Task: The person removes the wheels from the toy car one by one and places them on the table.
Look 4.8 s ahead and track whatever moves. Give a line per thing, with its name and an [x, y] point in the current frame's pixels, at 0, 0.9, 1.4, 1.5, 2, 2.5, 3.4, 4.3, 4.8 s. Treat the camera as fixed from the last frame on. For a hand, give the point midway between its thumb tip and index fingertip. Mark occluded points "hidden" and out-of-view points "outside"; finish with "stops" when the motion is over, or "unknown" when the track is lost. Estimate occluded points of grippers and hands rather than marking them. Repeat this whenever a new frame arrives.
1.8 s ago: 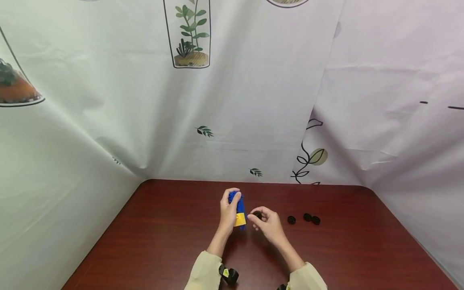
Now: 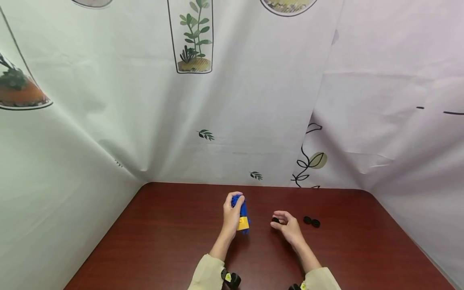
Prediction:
right hand: [271, 220] [275, 223] [277, 223] [277, 222] [291, 216] [310, 216] [310, 223] [311, 217] [285, 222]

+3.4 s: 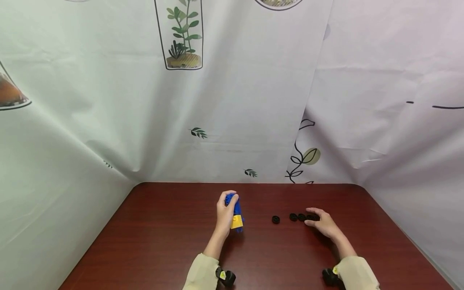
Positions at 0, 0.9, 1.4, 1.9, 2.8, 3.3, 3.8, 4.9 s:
blue and yellow toy car body: [235, 213] [235, 213] [236, 213] [235, 213] [236, 213] [236, 212] [244, 209] [252, 210]
black toy wheel: [276, 219] [276, 219] [276, 219] [276, 220] [285, 217] [286, 217] [286, 217] hidden
left hand: [233, 195] [234, 195] [234, 196] [233, 196] [234, 197] [234, 196] [237, 195] [239, 212]
right hand: [305, 219] [306, 213] [280, 219] [274, 223] [283, 219] [285, 207] [254, 215] [260, 213]

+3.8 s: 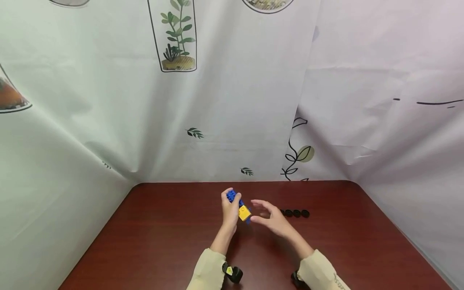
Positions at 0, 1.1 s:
left hand: [233, 192] [235, 209]

